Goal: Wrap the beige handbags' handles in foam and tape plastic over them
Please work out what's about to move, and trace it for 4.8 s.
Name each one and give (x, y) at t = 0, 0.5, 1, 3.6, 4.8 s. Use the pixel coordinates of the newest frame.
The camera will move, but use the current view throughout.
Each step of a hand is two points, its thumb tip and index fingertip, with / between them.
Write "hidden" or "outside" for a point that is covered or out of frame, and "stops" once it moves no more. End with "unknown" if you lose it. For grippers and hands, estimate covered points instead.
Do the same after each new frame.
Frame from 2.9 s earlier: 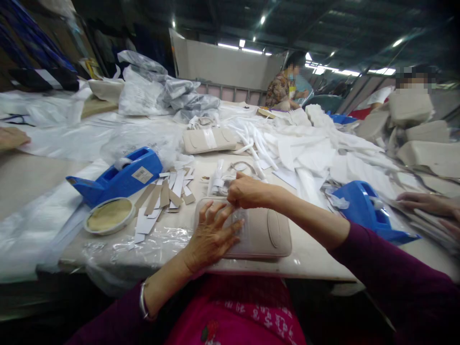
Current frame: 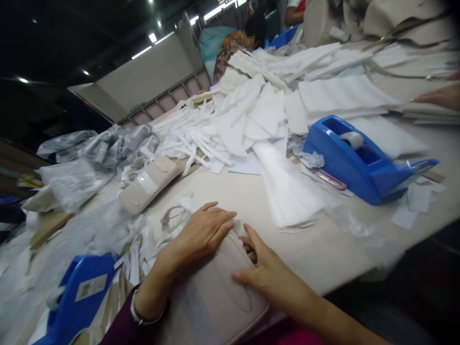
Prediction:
beige handbag with taped rolled straps: (205, 292) (217, 254) (191, 232) (200, 287) (197, 296)
left hand: (230, 224)/(238, 219) (227, 223)/(227, 239) (233, 226)/(226, 235) (220, 236)/(214, 245) (224, 234)/(226, 234)
right hand: (232, 274)/(243, 225) (228, 280)/(234, 218) (223, 194)/(219, 192) (255, 270)/(236, 264) (234, 247)/(241, 246)

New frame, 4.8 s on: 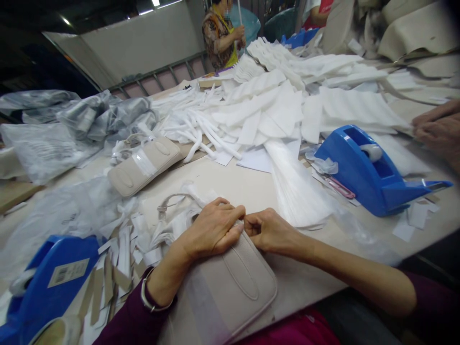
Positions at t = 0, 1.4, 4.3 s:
beige handbag with taped rolled straps: (212, 292) (213, 319) hidden
left hand: (242, 230)/(242, 230) (169, 302)/(153, 271) (247, 106)/(243, 103)

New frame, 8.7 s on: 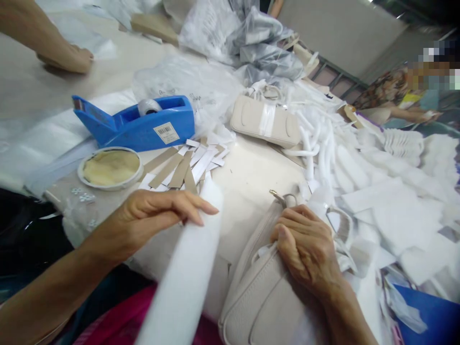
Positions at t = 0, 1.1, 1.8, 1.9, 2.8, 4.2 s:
beige handbag with taped rolled straps: (280, 302) (281, 313) (275, 319) (277, 317) (279, 314) (283, 321)
white foam sheet piece: hidden (206, 278) (205, 277) (212, 270) hidden hidden
right hand: (280, 229)/(284, 253) (262, 225)/(268, 248) (248, 222)/(257, 242) (248, 224)/(254, 241) (242, 224)/(252, 234) (243, 217)/(250, 233)

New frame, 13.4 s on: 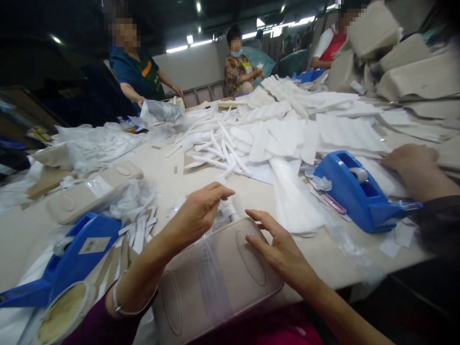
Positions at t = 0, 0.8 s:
beige handbag with taped rolled straps: (214, 276) (224, 261)
left hand: (221, 201)/(239, 198) (242, 209)/(252, 213)
right hand: (250, 234)/(246, 212) (249, 243)/(259, 224)

